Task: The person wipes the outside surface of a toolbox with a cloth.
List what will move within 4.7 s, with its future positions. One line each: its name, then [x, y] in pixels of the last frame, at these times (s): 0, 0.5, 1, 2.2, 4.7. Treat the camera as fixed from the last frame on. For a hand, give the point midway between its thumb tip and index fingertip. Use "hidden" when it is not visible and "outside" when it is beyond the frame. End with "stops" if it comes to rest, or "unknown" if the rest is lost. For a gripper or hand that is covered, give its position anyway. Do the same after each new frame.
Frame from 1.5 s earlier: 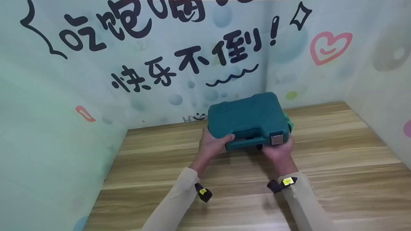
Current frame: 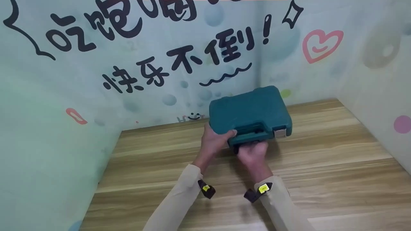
teal plastic toolbox: [250, 116] [246, 118] [242, 117] [236, 111] [242, 120]
green cloth with black trim: hidden hidden [284, 129] [251, 140] hidden
left hand: [221, 120] [217, 121] [214, 122] [210, 117] [214, 127]
right hand: [259, 126] [250, 126] [270, 118] [258, 127] unknown

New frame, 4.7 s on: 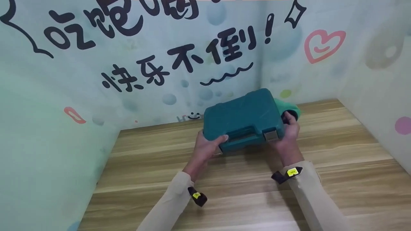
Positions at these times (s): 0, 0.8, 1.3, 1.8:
teal plastic toolbox: [243, 120] [235, 116] [234, 133] [238, 141]
green cloth with black trim: hidden [280, 123] [310, 119] [316, 110]
left hand: [215, 127] [208, 124] [207, 137] [212, 143]

